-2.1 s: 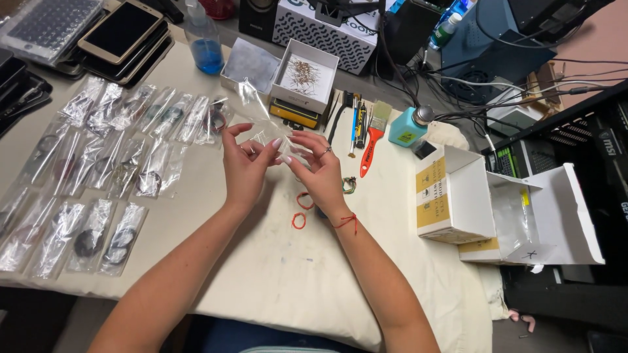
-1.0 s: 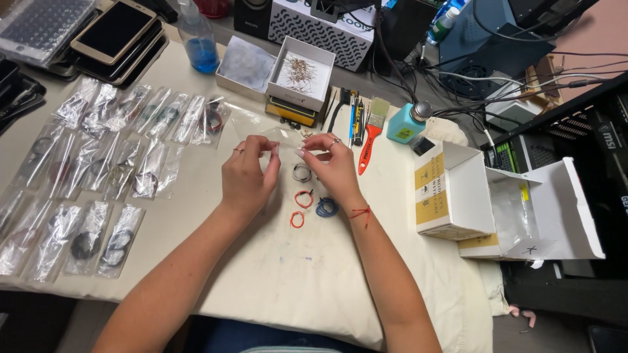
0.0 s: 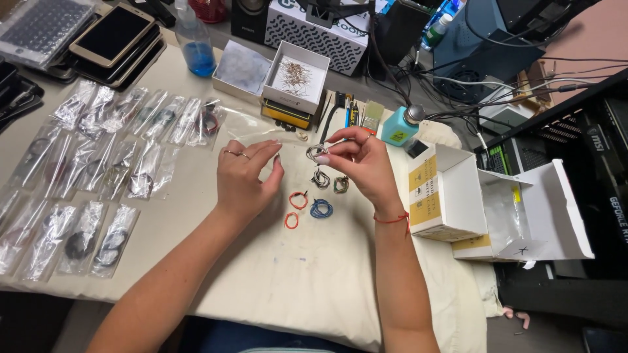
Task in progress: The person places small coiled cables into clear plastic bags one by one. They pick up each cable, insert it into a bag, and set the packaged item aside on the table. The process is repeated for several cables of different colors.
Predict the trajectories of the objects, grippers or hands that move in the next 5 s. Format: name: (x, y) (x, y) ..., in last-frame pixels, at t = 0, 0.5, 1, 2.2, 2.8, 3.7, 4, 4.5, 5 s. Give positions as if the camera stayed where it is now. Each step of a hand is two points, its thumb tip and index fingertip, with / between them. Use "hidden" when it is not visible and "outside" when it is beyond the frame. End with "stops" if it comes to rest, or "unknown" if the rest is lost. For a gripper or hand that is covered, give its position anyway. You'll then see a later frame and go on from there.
clear plastic bag: (255, 137) (264, 138) (272, 140) (335, 132) (297, 131) (296, 158) (293, 160) (295, 165) (292, 166)
white coiled cable with black ends: (318, 153) (288, 159) (258, 168) (299, 186) (299, 155) (302, 161) (294, 160) (293, 153) (291, 154)
left hand: (274, 158)/(281, 149) (278, 167)/(289, 155) (270, 162)/(288, 148) (295, 164)/(300, 159) (277, 146)/(279, 140) (270, 156)/(266, 158) (265, 151)/(265, 153) (273, 151)/(271, 146) (270, 151)/(265, 147)
right hand: (318, 163)/(328, 143) (293, 157)/(290, 160) (289, 181)/(296, 161) (401, 119)/(407, 106) (318, 151)/(317, 145) (328, 153)/(328, 152) (323, 155)/(324, 155) (321, 148)/(323, 145) (324, 143)/(325, 145)

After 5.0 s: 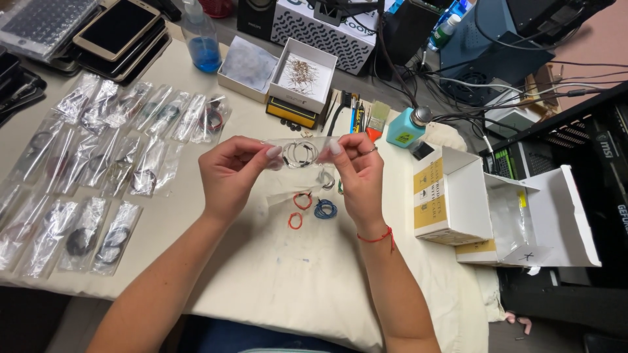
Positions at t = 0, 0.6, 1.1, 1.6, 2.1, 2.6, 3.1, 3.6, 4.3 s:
clear plastic bag: (299, 167) (292, 173) (293, 176) (297, 174) (307, 169) (327, 211) (326, 224) (322, 217) (326, 214)
white coiled cable with black ends: (299, 154) (298, 158) (295, 163) (300, 157) (309, 155) (328, 190) (333, 202) stops
left hand: (278, 151)/(272, 146) (277, 148)/(263, 145) (290, 161)/(284, 146) (289, 159)/(283, 135) (289, 159)/(284, 125) (316, 203)/(320, 188) (318, 196)/(325, 193) (323, 206)/(323, 186) (325, 210)/(326, 196)
right hand: (333, 144)/(333, 145) (307, 166)/(312, 152) (300, 168)/(305, 160) (315, 151)/(309, 154) (332, 143)/(324, 150) (343, 197)/(339, 191) (356, 204)/(351, 198) (356, 208)/(339, 201) (339, 211)/(351, 183)

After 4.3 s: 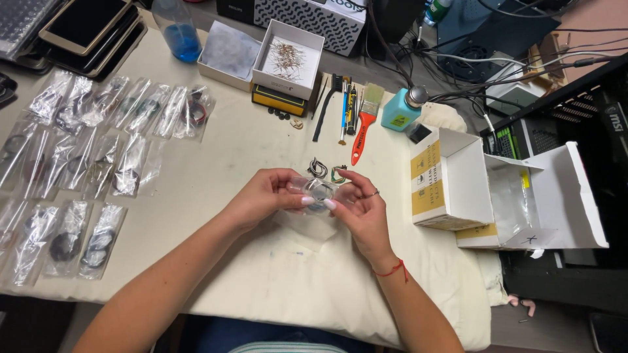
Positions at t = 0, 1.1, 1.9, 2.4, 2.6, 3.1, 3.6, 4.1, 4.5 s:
clear plastic bag: (314, 206) (316, 200) (314, 197) (318, 195) (318, 195) (319, 197) (316, 197) (321, 186) (324, 192)
left hand: (312, 202)/(313, 187) (307, 186)/(311, 177) (308, 196)/(304, 193) (300, 182)/(310, 182) (292, 167)/(308, 178) (306, 191)/(307, 177) (308, 195)/(309, 179) (300, 185)/(302, 174) (302, 183)/(303, 175)
right hand: (327, 202)/(339, 173) (350, 197)/(336, 196) (328, 200)/(334, 186) (345, 193)/(340, 188) (347, 193)/(339, 188) (347, 199)/(339, 177) (329, 200)/(330, 192) (338, 197)/(340, 186) (341, 197)/(335, 193)

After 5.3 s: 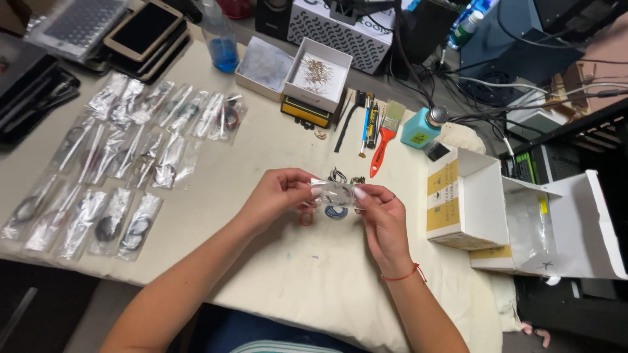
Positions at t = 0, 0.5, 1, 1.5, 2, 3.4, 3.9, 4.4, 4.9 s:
clear plastic bag: (333, 193) (230, 173) (188, 169) stops
white coiled cable with black ends: (335, 193) (232, 172) (189, 170) (189, 171) (192, 166) stops
clear plastic bag: hidden hidden hidden hidden hidden hidden (473, 229) (390, 212) (368, 228)
clear plastic bag: hidden hidden hidden hidden hidden hidden hidden (417, 248) (462, 231)
left hand: (318, 195)/(319, 185) (206, 192)/(212, 196) (177, 198)/(185, 199) (186, 202)/(194, 210) (210, 208)/(213, 210) (371, 217)/(370, 217) (384, 239)/(392, 223) (367, 204)/(365, 199) (348, 186)/(342, 183)
right hand: (356, 191)/(359, 184) (242, 160)/(245, 153) (199, 147)/(205, 138) (194, 149)/(201, 143) (243, 172)/(258, 170) (537, 230)/(535, 237) (488, 236)/(481, 236) (435, 223)/(423, 224) (501, 225)/(490, 222)

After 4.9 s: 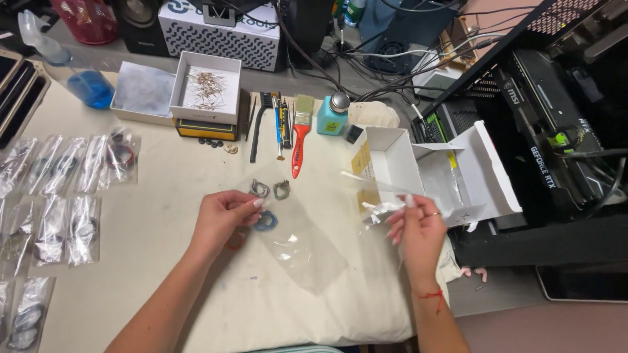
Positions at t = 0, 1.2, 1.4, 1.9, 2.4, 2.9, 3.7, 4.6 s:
blue coiled cable: (265, 220) (265, 220) (265, 220) (265, 220) (265, 220) (277, 207) (253, 205) (266, 206)
clear plastic bag: (294, 237) (296, 245) (290, 248) (282, 250) (248, 272) (243, 270) stops
clear plastic bag: (381, 216) (389, 174) stops
left hand: (262, 203)/(258, 200) (275, 217)/(258, 215) (275, 221)/(254, 219) (274, 226)/(255, 186) (243, 220)/(239, 211) (240, 220)/(225, 193) (250, 223)/(238, 195) (251, 225)/(245, 194)
right hand: (411, 200)/(403, 199) (334, 192)/(335, 175) (293, 218)/(276, 197) (288, 219)/(277, 202) (282, 209)/(277, 203) (281, 207)/(282, 199) (260, 207)/(252, 205) (270, 203)/(261, 199)

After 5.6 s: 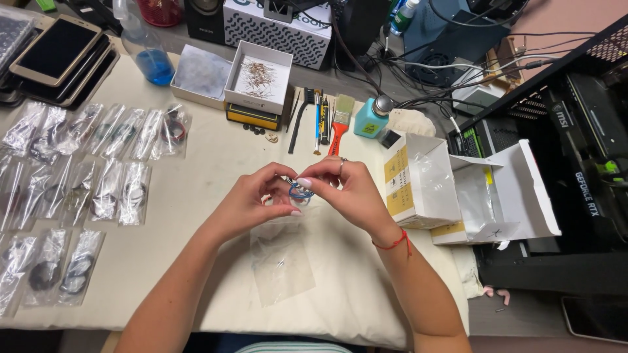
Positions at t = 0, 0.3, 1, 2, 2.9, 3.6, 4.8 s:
blue coiled cable: (299, 191) (299, 192) (297, 192) (274, 199) (303, 186) (306, 205) (321, 189)
clear plastic bag: (282, 253) (281, 253) (282, 250) (287, 230) (307, 181) (324, 170) (320, 176)
left hand: (298, 214)/(298, 180) (298, 216)/(298, 178) (288, 195)/(298, 167) (271, 178)/(271, 151) (288, 185)/(295, 163) (303, 194)/(307, 185) (303, 197)/(306, 179)
right hand: (303, 186)/(300, 177) (303, 182)/(299, 174) (300, 185)/(295, 177) (306, 188)/(308, 180) (328, 166)/(325, 157) (362, 157)/(349, 123) (333, 193)/(331, 191)

